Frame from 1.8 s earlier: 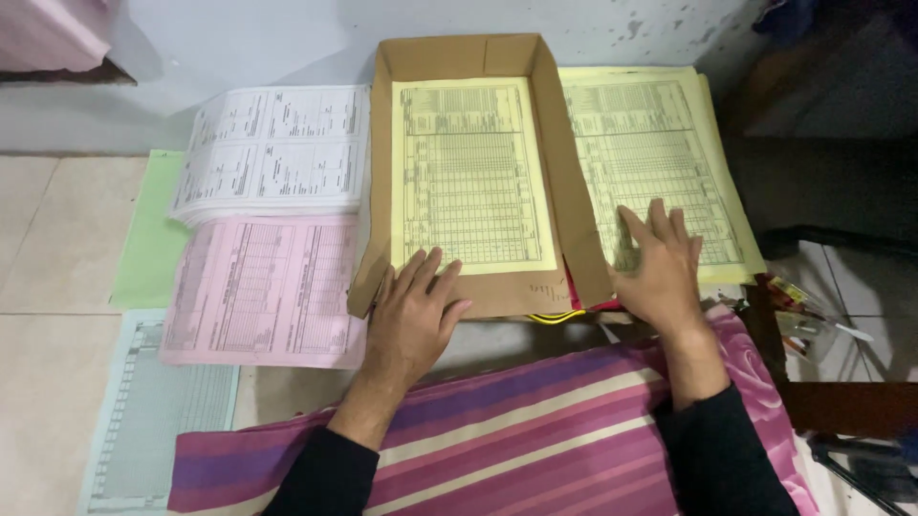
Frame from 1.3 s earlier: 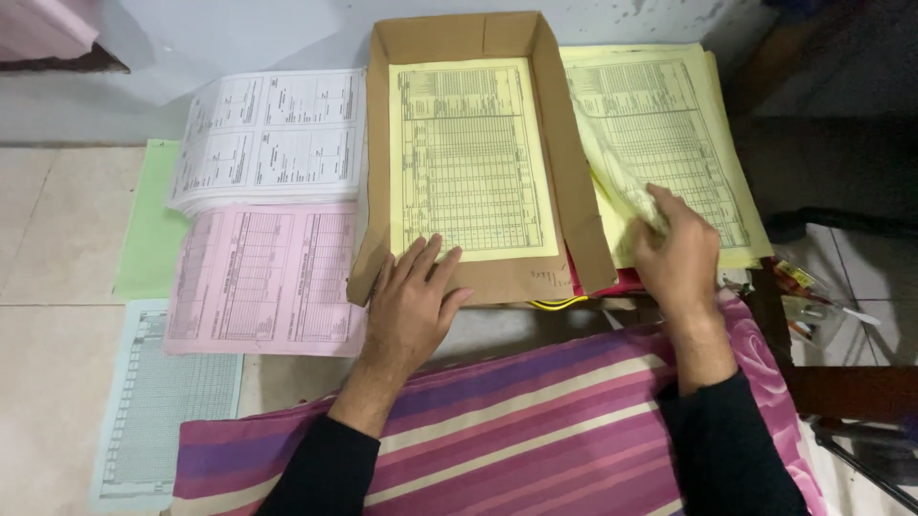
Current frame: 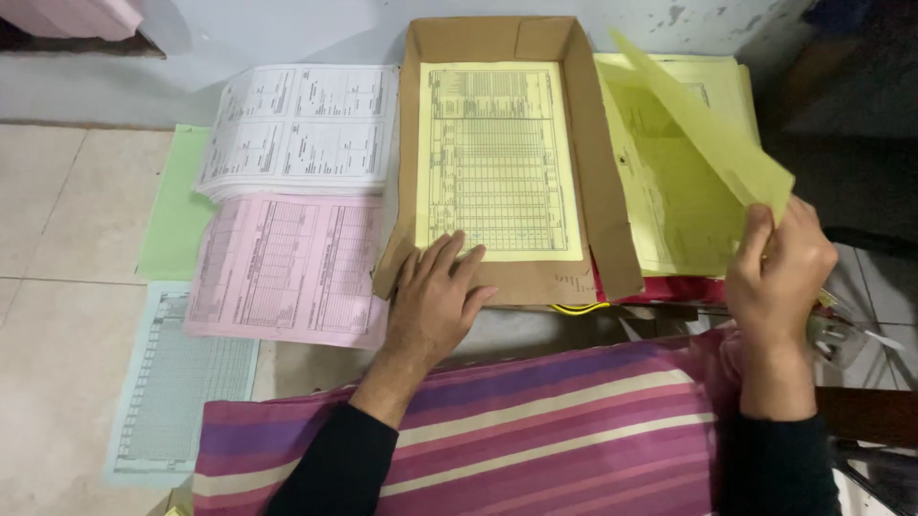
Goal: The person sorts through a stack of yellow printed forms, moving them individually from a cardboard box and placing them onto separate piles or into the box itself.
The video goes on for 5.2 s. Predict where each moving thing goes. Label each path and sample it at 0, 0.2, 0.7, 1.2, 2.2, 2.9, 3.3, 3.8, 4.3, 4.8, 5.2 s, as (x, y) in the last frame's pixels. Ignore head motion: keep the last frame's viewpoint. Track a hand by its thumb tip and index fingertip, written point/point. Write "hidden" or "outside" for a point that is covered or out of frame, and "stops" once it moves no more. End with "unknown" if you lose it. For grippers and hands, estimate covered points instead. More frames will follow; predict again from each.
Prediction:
pale yellow grid form: (703, 129) (663, 150) (527, 178) (493, 219) (493, 199) (491, 184) stops
left hand: (494, 286)/(480, 244) (462, 242)/(443, 203) (406, 266)/(392, 211) (414, 316)/(409, 226) (447, 289)/(428, 246) (499, 321)/(491, 276) (504, 305)/(489, 267) (495, 297)/(493, 260) (498, 292)/(495, 260) (496, 304)/(494, 268) (490, 289)/(489, 259)
right hand: (764, 204)/(750, 211) (677, 231)/(660, 184) (529, 271)/(494, 234) (489, 294)/(470, 277) (509, 318)/(470, 279) (571, 245)/(549, 223) (489, 327)/(466, 313) (503, 389)/(485, 380) (477, 439)/(459, 415) (501, 459)/(520, 412) outside/(591, 467)

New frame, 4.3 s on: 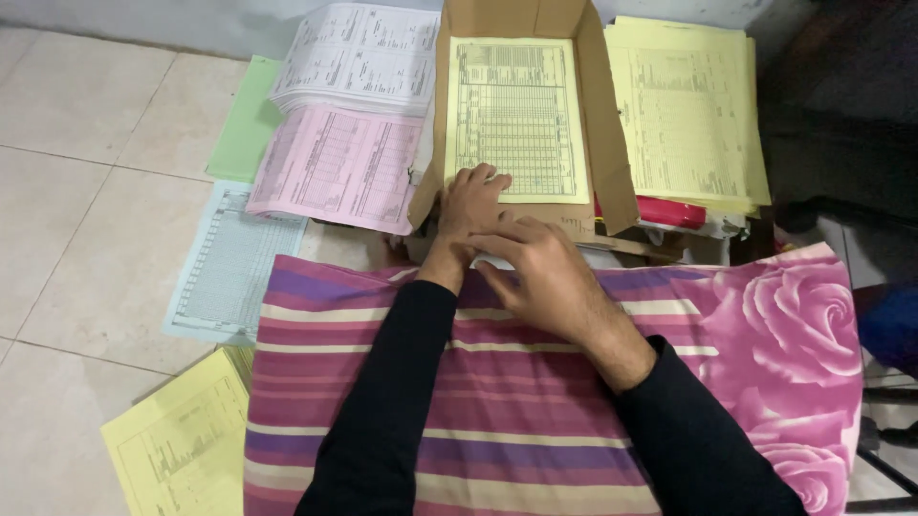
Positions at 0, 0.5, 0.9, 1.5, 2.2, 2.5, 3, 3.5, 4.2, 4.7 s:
yellow form with emblem: (680, 112) (680, 112) (680, 112) (680, 112) (673, 103) (680, 96) (528, 83) (512, 119) (514, 111) (514, 111)
left hand: (508, 211)/(510, 185) (506, 215)/(508, 187) (502, 205)/(505, 183) (522, 191)/(506, 168) (519, 199)/(503, 183) (519, 200)/(500, 173) (499, 132)/(483, 91) (486, 185)/(472, 155) (517, 209)/(506, 159) (519, 198)/(507, 154)
right hand: (478, 268)/(467, 248) (494, 309)/(514, 289) (525, 349)/(566, 323) (654, 110)/(655, 90) (680, 168)/(679, 122) (719, 128)/(722, 122) (545, 157)/(522, 139) (523, 211)/(509, 175) (622, 114)/(619, 80) (634, 184)/(639, 130)

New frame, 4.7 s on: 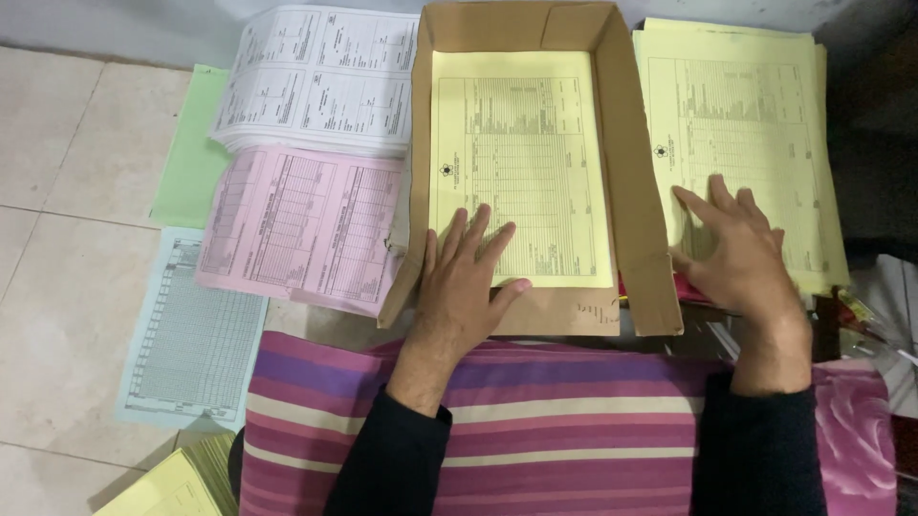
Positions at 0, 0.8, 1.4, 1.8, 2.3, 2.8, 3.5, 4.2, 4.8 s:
yellow form with emblem: (732, 155) (728, 155) (695, 122) (545, 168) (514, 183) (513, 169) stops
yellow sheet with blank back: hidden hidden (735, 156) (735, 156) (735, 156) (735, 156) (735, 156) (724, 149) (602, 145)
left hand: (526, 282)/(509, 222) (526, 282)/(510, 222) (549, 270)/(526, 203) (483, 243)/(488, 223) (522, 274)/(516, 228) (530, 295)/(518, 234) (526, 293)/(517, 232) (524, 288)/(514, 230) (554, 276)/(513, 189)
right hand: (672, 258)/(678, 187) (689, 238)/(692, 186) (766, 194)/(752, 162) (578, 282)/(555, 241) (549, 320)/(537, 257) (654, 203)/(655, 189) (675, 265)/(689, 196) (757, 240)/(743, 184) (618, 241)/(609, 213)

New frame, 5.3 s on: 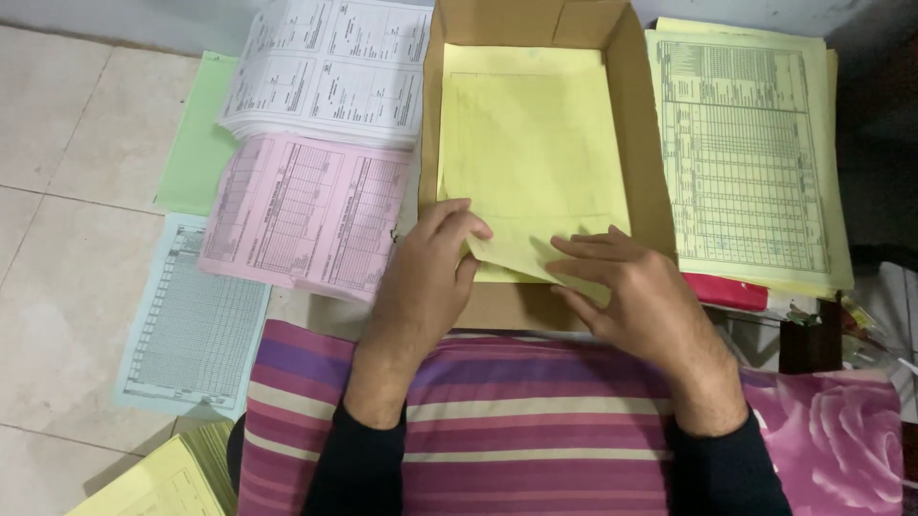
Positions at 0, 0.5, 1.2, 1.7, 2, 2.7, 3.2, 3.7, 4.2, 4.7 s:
yellow sheet with blank back: (528, 175) (526, 171) (528, 162) (528, 162) (528, 162) (529, 154) (529, 165) stops
left hand: (483, 261)/(489, 233) (523, 313)/(533, 258) (517, 300)/(516, 243) (519, 295)/(518, 240) (512, 291)/(517, 241) (496, 230)/(479, 271) (529, 301)/(518, 250) (516, 293)/(511, 243) stops
right hand: (562, 295)/(544, 265) (553, 306)/(545, 252) (631, 214)/(629, 195) (680, 269)/(689, 190) (680, 271)/(685, 192) (676, 274)/(684, 192) (686, 286)/(681, 194) (782, 219)/(790, 230) (740, 221)/(781, 269) (739, 224)/(773, 251)

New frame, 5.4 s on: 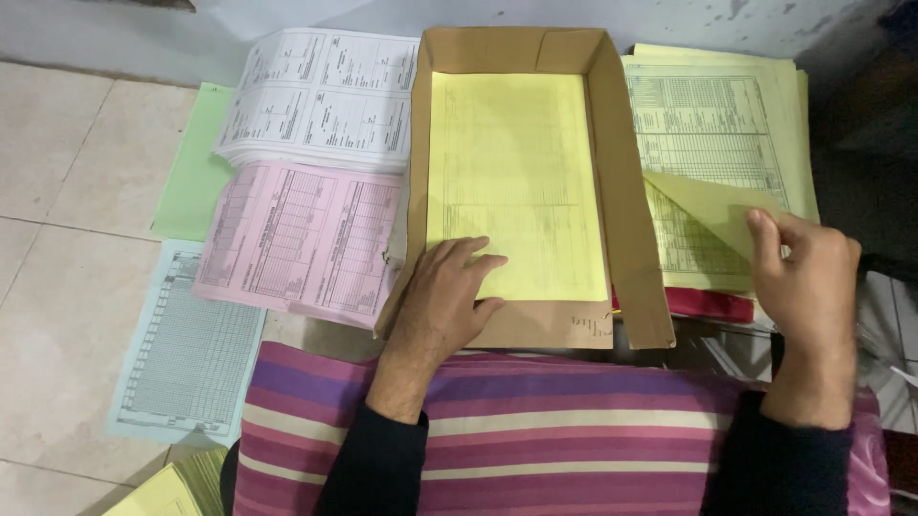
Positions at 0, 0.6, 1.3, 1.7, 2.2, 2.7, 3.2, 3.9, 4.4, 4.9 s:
pale yellow grid form: (714, 163) (618, 167) (516, 185) stops
pale yellow grid form: (688, 247) (688, 247) (688, 247) (688, 247) (688, 247) (688, 247) (688, 247) (719, 177) (722, 161) (718, 167)
left hand: (500, 305)/(501, 258) (539, 290)/(522, 207) (439, 271)/(451, 261) (504, 323)/(521, 267) (505, 314)/(511, 261) (502, 307)/(514, 256) (506, 307)/(514, 254) (507, 307)/(517, 256) stops
right hand: (757, 217)/(758, 244) (566, 269)/(553, 237) (548, 305)/(534, 282) (544, 299)/(526, 281) (667, 227)/(656, 197) (659, 297)/(661, 210) (671, 307)/(662, 218) (669, 300)/(666, 229) (744, 222)/(752, 217) (693, 267)/(702, 252)

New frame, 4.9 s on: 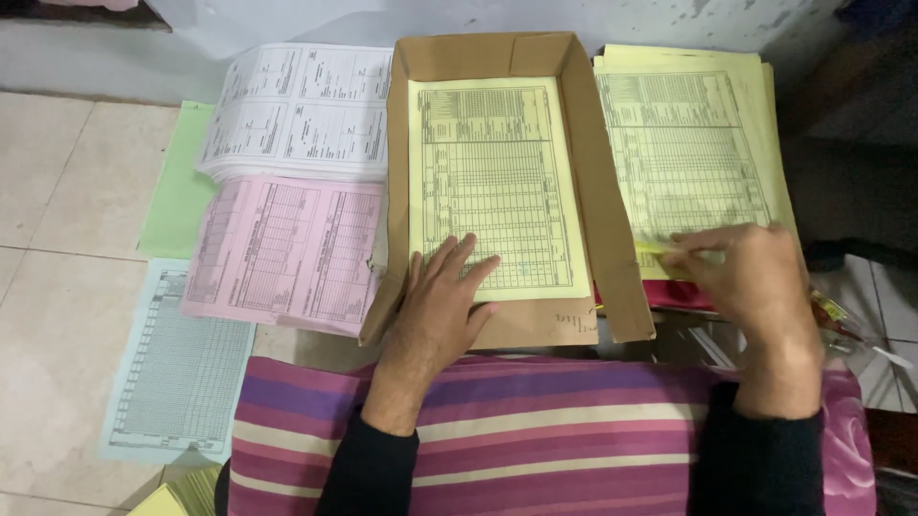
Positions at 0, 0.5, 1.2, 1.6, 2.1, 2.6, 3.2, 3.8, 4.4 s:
pale yellow grid form: (686, 161) (684, 146) (488, 194) (487, 186) (493, 189) (493, 189) (493, 189) hidden hidden
yellow form with emblem: (685, 167) (685, 167) (685, 167) (685, 167) (685, 167) (694, 171) (688, 142) (498, 175) (485, 191)
left hand: (494, 310)/(495, 257) (520, 297)/(505, 223) (432, 297)/(437, 275) (498, 322)/(504, 259) (502, 311)/(504, 256) (501, 312)/(505, 257) (513, 306)/(496, 236) (444, 266)/(446, 265) (495, 318)/(495, 261)
right hand: (668, 259)/(675, 244) (706, 194)/(709, 188) (553, 302)/(538, 280) (548, 279)/(525, 269) (665, 259)/(649, 189) (668, 259)/(655, 250) (699, 211)/(689, 197) (542, 290)/(537, 274) (540, 279)/(524, 260)

